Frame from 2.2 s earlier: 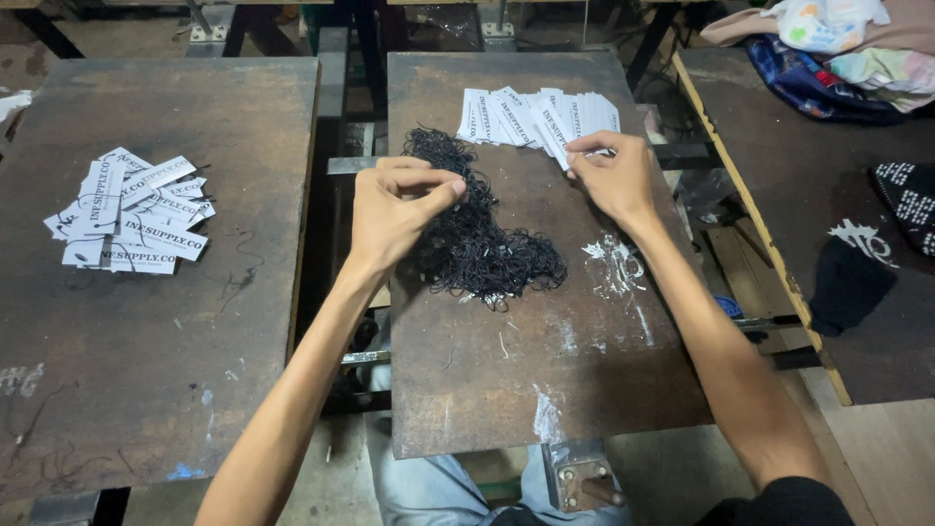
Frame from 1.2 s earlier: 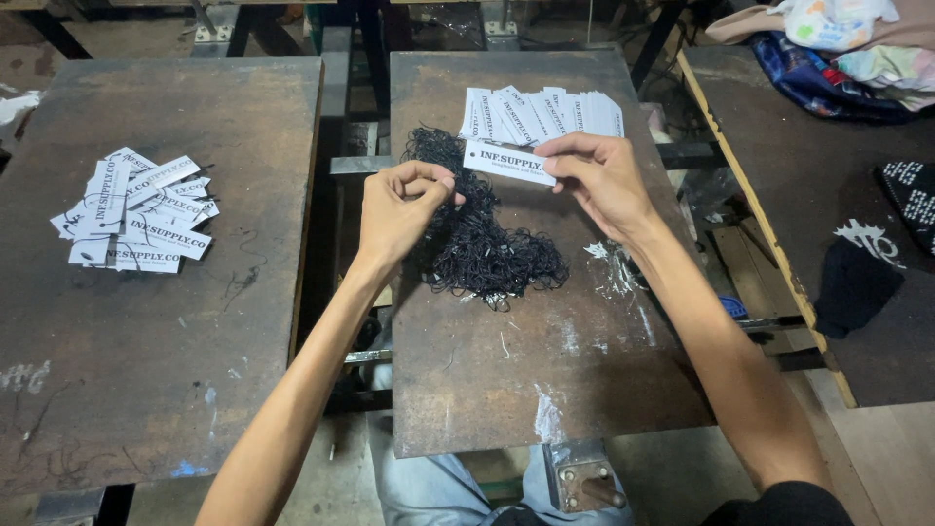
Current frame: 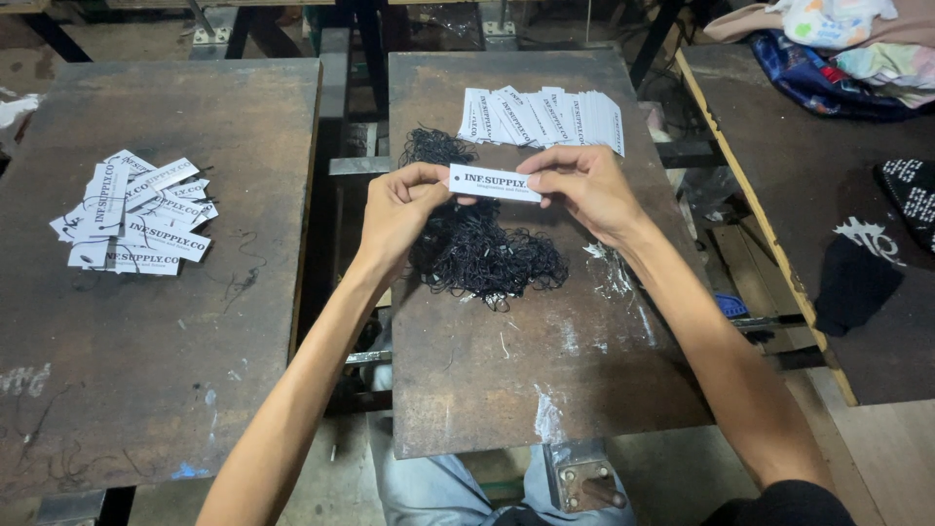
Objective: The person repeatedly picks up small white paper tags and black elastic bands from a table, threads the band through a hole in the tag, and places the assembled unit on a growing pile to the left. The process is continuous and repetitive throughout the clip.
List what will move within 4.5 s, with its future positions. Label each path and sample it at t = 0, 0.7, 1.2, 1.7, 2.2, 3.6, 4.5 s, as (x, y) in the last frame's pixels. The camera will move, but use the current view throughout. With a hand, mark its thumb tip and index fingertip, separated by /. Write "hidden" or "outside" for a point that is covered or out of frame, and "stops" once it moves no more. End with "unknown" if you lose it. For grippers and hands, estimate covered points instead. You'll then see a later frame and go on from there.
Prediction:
white paper tag: (495, 184) (496, 182) (495, 182) (493, 185) (491, 183) (560, 90) (502, 193)
black elastic band: (453, 183) (452, 181) (459, 174) (456, 180) (445, 176) (486, 120) (450, 195)
left hand: (464, 186)/(468, 174) (454, 187)/(460, 181) (455, 185)/(465, 174) (467, 191)/(463, 182) (444, 173)/(450, 174) (437, 175)/(443, 182) (445, 198)/(448, 200)
right hand: (527, 182)/(519, 166) (527, 179)/(518, 163) (525, 180)/(519, 164) (527, 185)/(521, 170) (528, 182)/(523, 168) (587, 125)/(589, 108) (534, 185)/(521, 170)

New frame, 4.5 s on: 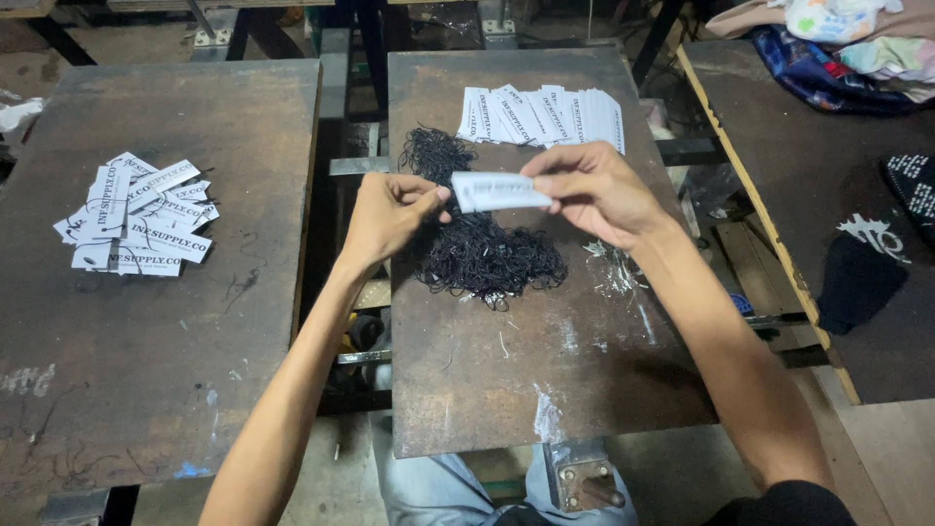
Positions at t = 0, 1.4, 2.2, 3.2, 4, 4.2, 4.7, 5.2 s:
white paper tag: (501, 191) (484, 201) (524, 108) (461, 248) (480, 162) (475, 158) (466, 162) (366, 111)
black elastic band: (450, 194) (437, 179) (489, 124) (442, 237) (464, 157) (471, 158) (460, 162) (362, 121)
left hand: (445, 197)/(448, 198) (429, 147)/(438, 147) (448, 165)/(454, 157) (455, 179)/(457, 173) (457, 176)/(450, 169) (470, 189)/(471, 182) (472, 182)/(465, 173) (362, 125)/(371, 126)
right hand: (533, 184)/(520, 168) (520, 205)/(509, 189) (551, 139)/(553, 118) (494, 240)/(485, 224) (517, 185)/(513, 165) (511, 182)/(510, 163) (495, 190)/(496, 170) (537, 141)/(536, 126)

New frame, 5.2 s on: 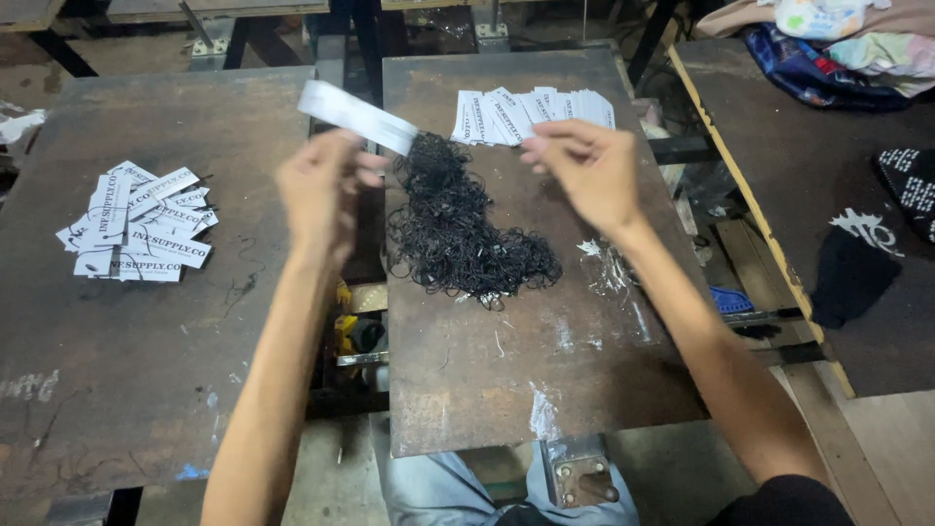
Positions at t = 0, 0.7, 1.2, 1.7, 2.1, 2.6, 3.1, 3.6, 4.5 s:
white paper tag: (358, 118) (83, 258) stops
black elastic band: (355, 129) (87, 276) stops
black elastic band: hidden hidden hidden (485, 197) (473, 210) (446, 216) (426, 222) (421, 219) (405, 164)
left hand: (357, 132)/(366, 133) (191, 125)/(217, 125) (361, 142)/(383, 150) (461, 192)/(469, 216) (469, 197)/(472, 194) (430, 170)/(433, 167) (402, 153)/(407, 149) (391, 148)/(393, 142) (406, 156)/(408, 149)
right hand: (530, 144)/(528, 130) (538, 177)/(531, 168) (495, 205)/(490, 198) (504, 197)/(503, 193) (477, 225)/(481, 221) (460, 265)/(464, 265) (453, 286)/(463, 287) (453, 311)/(471, 309) (555, 162)/(552, 147)

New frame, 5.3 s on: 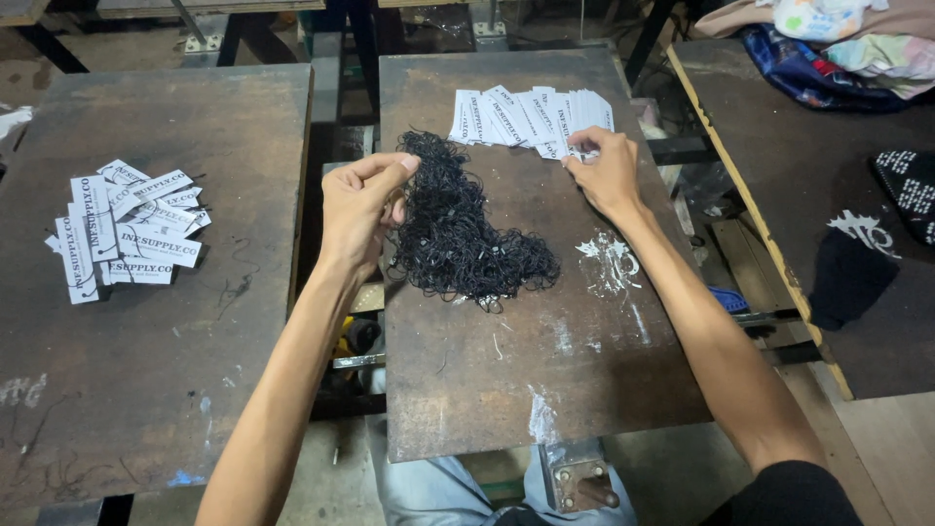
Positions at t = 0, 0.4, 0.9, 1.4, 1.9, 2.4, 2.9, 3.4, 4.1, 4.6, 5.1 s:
white paper tag: (564, 126) (566, 126) (569, 127) (526, 170) (486, 176) (476, 184) (475, 188) (482, 177) (540, 122) (540, 125) (529, 118)
black elastic band: (415, 169) (419, 171) (425, 174) (432, 176) (447, 187) (439, 182) (437, 175) (435, 170) (487, 151) stops
left hand: (416, 163)/(418, 157) (420, 166)/(422, 161) (427, 169)/(428, 166) (432, 175)/(436, 171) (445, 188)/(450, 184) (440, 184)/(445, 177) (437, 174)/(441, 185) (418, 174)/(430, 170) (456, 222)/(463, 231) (468, 236)/(455, 250) (463, 246)/(454, 253)
right hand: (566, 163)/(570, 141) (570, 163)/(570, 136) (575, 157)/(570, 148) (536, 164)/(521, 155) (508, 184)/(501, 176) (501, 194)/(488, 191) (498, 203)/(482, 209) (504, 203)/(491, 194) (545, 148)/(552, 128) (541, 145)/(565, 114) (549, 139)/(553, 114)

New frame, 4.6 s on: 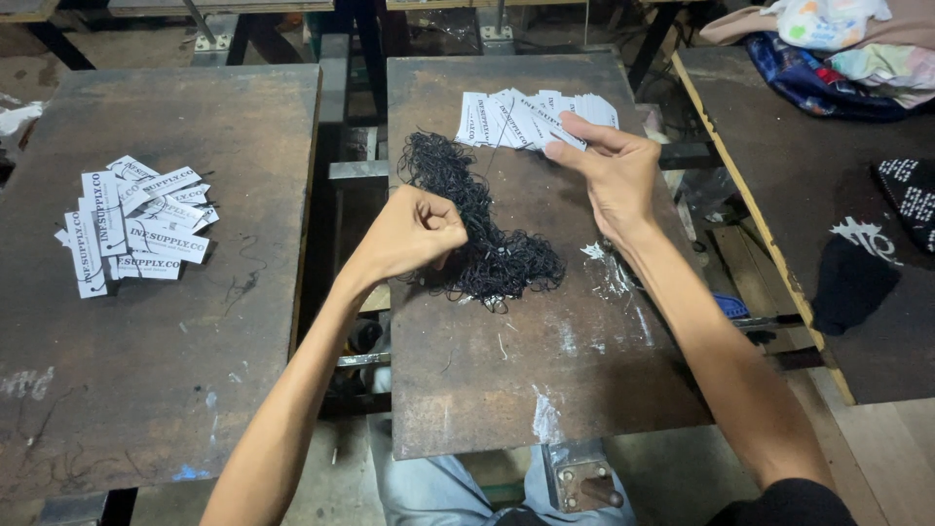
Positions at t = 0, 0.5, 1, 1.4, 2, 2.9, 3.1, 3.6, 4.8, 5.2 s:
white paper tag: (545, 127) (534, 120) (510, 162) (474, 250) (474, 272) (520, 153) (530, 142) (515, 147) (498, 226) (491, 194)
black elastic band: (492, 153) (491, 157) (476, 185) (445, 241) (430, 234) (485, 163) (504, 163) (494, 166) (486, 220) (472, 191)
left hand: (472, 236)/(459, 250) (467, 246)/(458, 253) (452, 214)/(454, 221) (424, 186)/(431, 188) (413, 155)/(426, 156) (470, 195)/(481, 195) (488, 207)/(498, 211) (485, 212)/(494, 218) (477, 212)/(488, 206) (489, 217)/(497, 211)
right hand: (545, 147)/(569, 117) (553, 142)/(558, 117) (535, 174)/(530, 150) (502, 248)/(487, 223) (494, 272)/(478, 246) (530, 173)/(538, 150) (539, 158)/(550, 134) (537, 158)/(543, 135) (500, 233)/(488, 209) (507, 204)/(501, 180)

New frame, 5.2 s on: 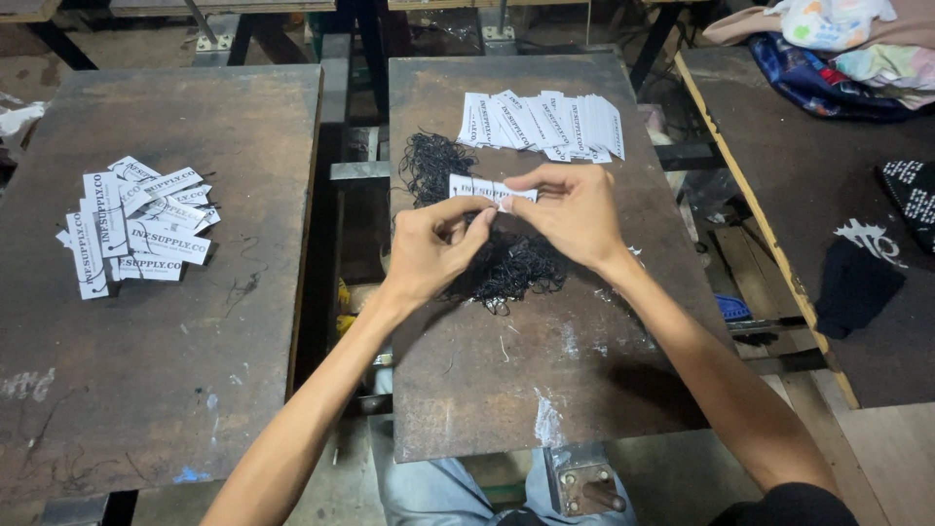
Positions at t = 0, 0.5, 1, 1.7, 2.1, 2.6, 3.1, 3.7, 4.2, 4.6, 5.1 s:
white paper tag: (492, 194) (490, 175) (484, 183) (203, 120) (105, 191) (129, 214) stops
black elastic band: (473, 191) (472, 173) (466, 180) (204, 130) (168, 174) (125, 227) stops
black elastic band: hidden hidden hidden hidden hidden hidden (397, 195) (433, 189) (483, 214) (514, 174) (509, 176)
left hand: (491, 218)/(498, 211) (484, 209)/(484, 203) (478, 203)/(476, 203) (217, 132)/(232, 142) (117, 188)/(141, 181) (289, 131)/(302, 133) (392, 195)/(388, 192) (427, 186)/(434, 184) (470, 213)/(479, 213) (462, 231)/(467, 226) (459, 222)/(465, 216)
right hand: (508, 204)/(502, 181) (502, 186)/(510, 160) (496, 195)/(504, 168) (532, 150)/(533, 134) (527, 155)/(528, 146) (530, 163)/(524, 148) (526, 167)/(522, 155) (505, 190)/(498, 173) (493, 204)/(488, 200) (568, 126)/(564, 124) (566, 126)/(566, 125)

